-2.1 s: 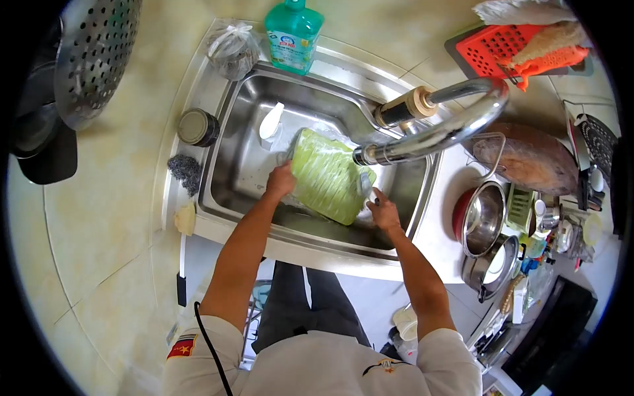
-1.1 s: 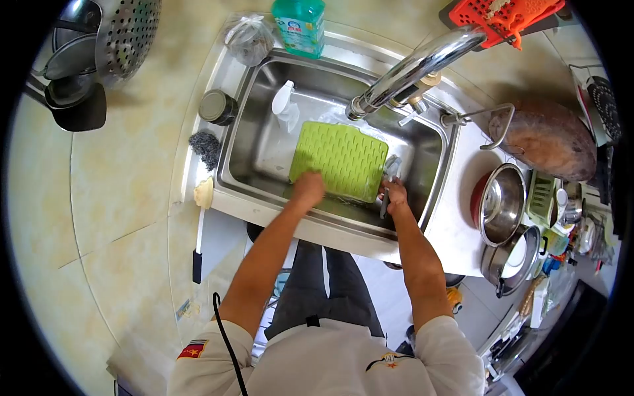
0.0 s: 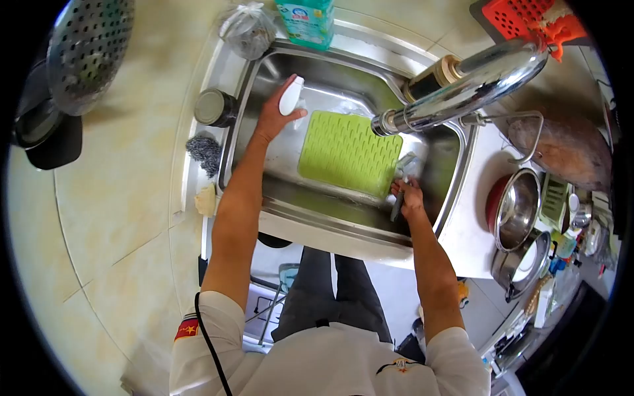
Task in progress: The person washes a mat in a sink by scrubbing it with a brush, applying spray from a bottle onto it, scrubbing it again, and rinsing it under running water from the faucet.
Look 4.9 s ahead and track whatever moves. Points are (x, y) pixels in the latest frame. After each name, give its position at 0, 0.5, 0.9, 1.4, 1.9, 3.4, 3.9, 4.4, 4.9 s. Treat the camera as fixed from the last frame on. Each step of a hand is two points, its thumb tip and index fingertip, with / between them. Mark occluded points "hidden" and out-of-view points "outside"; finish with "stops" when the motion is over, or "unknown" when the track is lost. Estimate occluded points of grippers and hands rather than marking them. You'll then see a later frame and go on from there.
gray-handled scrub brush: (403, 184) (412, 189) (411, 184) (412, 184) (411, 179) (386, 178) (424, 163) (424, 174) (417, 172)
white spray bottle: (289, 101) (319, 150) (299, 166) (296, 169) (303, 166) (295, 175) (371, 190) (374, 191) (353, 174)
left hand: (306, 112)/(295, 77) (320, 158)/(339, 134) (324, 178)/(331, 168) (320, 186)/(327, 182) (314, 176)/(323, 160) (312, 183)/(317, 168) (373, 168)/(357, 165) (373, 170)/(361, 167) (363, 161)/(347, 154)
right hand: (399, 181)/(406, 174) (409, 185)/(418, 179) (406, 186)/(413, 176) (407, 185)/(415, 173) (406, 184)/(414, 169) (385, 175)/(388, 164) (419, 166)/(427, 149) (421, 180)/(427, 161) (413, 178)/(419, 160)

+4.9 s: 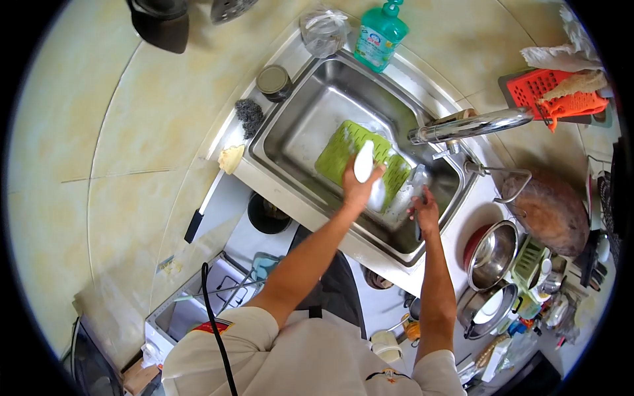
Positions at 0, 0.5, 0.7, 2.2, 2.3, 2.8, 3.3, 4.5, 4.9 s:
green ribbed mat: (352, 158) (352, 158) (352, 158) (373, 163) (375, 163) (375, 163) (375, 163) (369, 161) (369, 162)
gray-handled scrub brush: (418, 196) (381, 181) (376, 170) (355, 127) (352, 127) (348, 127) (346, 135) (360, 165) (351, 174)
white spray bottle: (369, 176) (328, 92) stops
left hand: (382, 168)/(370, 159) (341, 103)/(332, 85) (329, 110)/(318, 93) (330, 183)/(335, 151) (332, 182)/(337, 151) unknown
right hand: (413, 199)/(422, 187) (376, 188)/(385, 175) (371, 179)/(379, 163) (354, 136)/(360, 119) (349, 135)/(356, 119) (349, 140)/(356, 123) (346, 147)/(353, 129) (361, 179)/(365, 160) (355, 185)/(358, 165)

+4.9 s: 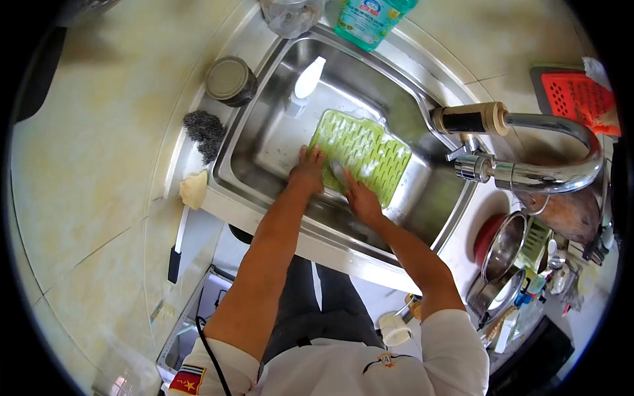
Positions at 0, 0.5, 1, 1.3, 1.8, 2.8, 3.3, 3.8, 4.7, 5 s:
green ribbed mat: (360, 157) (364, 158) (362, 159) (360, 156) (363, 156) (359, 160) (357, 160) (356, 162) (352, 163) (348, 163)
gray-handled scrub brush: (343, 178) (341, 141) (322, 164) (312, 178) (383, 194) (404, 159) (381, 146) (398, 159) (382, 167) (370, 165)
left hand: (319, 194)/(320, 151) (318, 118)/(318, 115) (352, 122)/(345, 112) (350, 121)/(344, 113) (351, 123)/(349, 115) (338, 133)/(342, 124) (336, 134)/(340, 123) (334, 138)/(339, 125) (386, 168)/(376, 167) (384, 168)/(389, 154)
right hand: (349, 191)/(351, 167) (338, 153)/(349, 131) (326, 184)/(333, 165) (327, 186)/(328, 168) (389, 209)/(385, 189) (398, 173)/(405, 152) (383, 167)/(388, 144) (394, 178)/(403, 157) (367, 192)/(380, 172) (413, 169)/(414, 167)

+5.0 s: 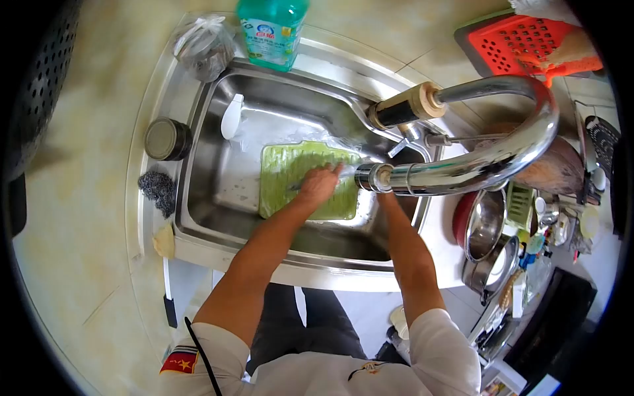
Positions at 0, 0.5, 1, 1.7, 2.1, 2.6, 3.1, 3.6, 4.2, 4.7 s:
gray-handled scrub brush: (322, 179) (330, 186) (347, 216) (329, 214) (332, 170) (321, 184) (320, 221) (336, 212) (339, 155) (329, 162)
left hand: (336, 178)/(339, 163) (351, 193)/(346, 185) (346, 222)/(345, 211) (325, 222)/(338, 206) (330, 180)/(332, 161) (315, 196)/(325, 180) (315, 221)/(326, 208) (330, 215)/(346, 204) (347, 166)/(350, 153) (330, 174)/(340, 164)
right hand: (370, 170)/(372, 167) (355, 162)/(365, 161) stops

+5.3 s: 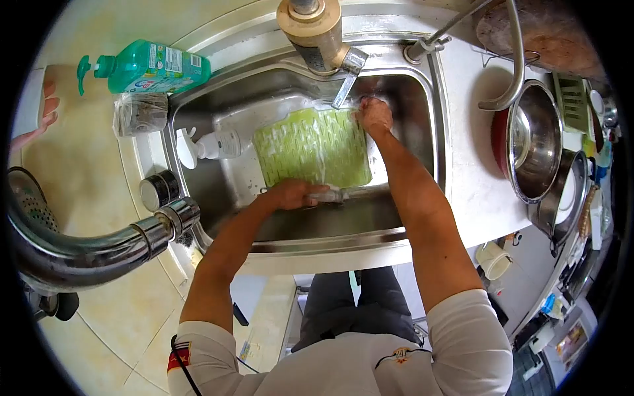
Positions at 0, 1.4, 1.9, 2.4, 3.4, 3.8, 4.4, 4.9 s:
green ribbed mat: (313, 149) (281, 169) (306, 156) (305, 153) (294, 151) (297, 149) (297, 157) (295, 155)
gray-handled scrub brush: (317, 196) (312, 154) (313, 172) (317, 197) (288, 179) (277, 175) (350, 127) (331, 136)
left hand: (315, 195)/(324, 180) (317, 177)/(299, 152) (271, 197)/(263, 191) (273, 193)/(265, 188) (271, 195)/(264, 189) stops
right hand: (354, 115)/(363, 110) (314, 156)/(311, 161) (314, 175)/(324, 169) (322, 197)/(317, 184) (296, 181)/(293, 170) (281, 178)/(277, 164) (344, 136)/(355, 129) (327, 145)/(326, 142)

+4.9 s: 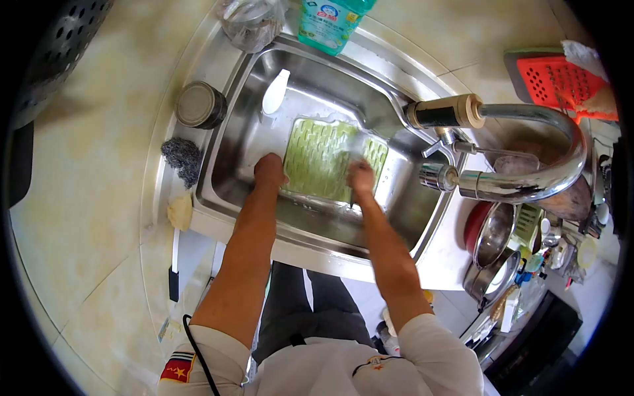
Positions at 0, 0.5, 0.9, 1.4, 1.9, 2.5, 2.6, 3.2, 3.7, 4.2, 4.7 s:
green ribbed mat: (331, 160) (332, 162) (333, 163) (334, 168) (347, 166) stops
gray-handled scrub brush: (357, 161) (352, 153) (350, 176) (353, 195) (349, 178) (355, 193) (357, 193) (359, 202) (355, 209) stops
detachable bristle brush head: hidden hidden hidden (330, 172) (318, 164) (322, 159) (322, 156) (320, 168) (320, 172) (314, 166) (318, 173)
left hand: (284, 180)/(274, 168) (284, 181)/(274, 169) (285, 181)/(274, 169) (288, 181)/(275, 170) (305, 168)/(298, 157) (324, 171)/(322, 147) (328, 168)/(322, 147) (323, 156)/(318, 156) (333, 178)/(316, 155) (312, 172)/(312, 152) (319, 184)/(321, 167)
right hand: (350, 166)/(350, 163) (351, 166)/(356, 149) (353, 190)/(354, 171) (354, 203)/(353, 185) (350, 189)/(354, 173) (357, 190)/(351, 182) (360, 190)/(352, 182) (366, 195)/(352, 191) (360, 203)/(348, 201) (363, 201)/(347, 207) (356, 210)/(341, 208)

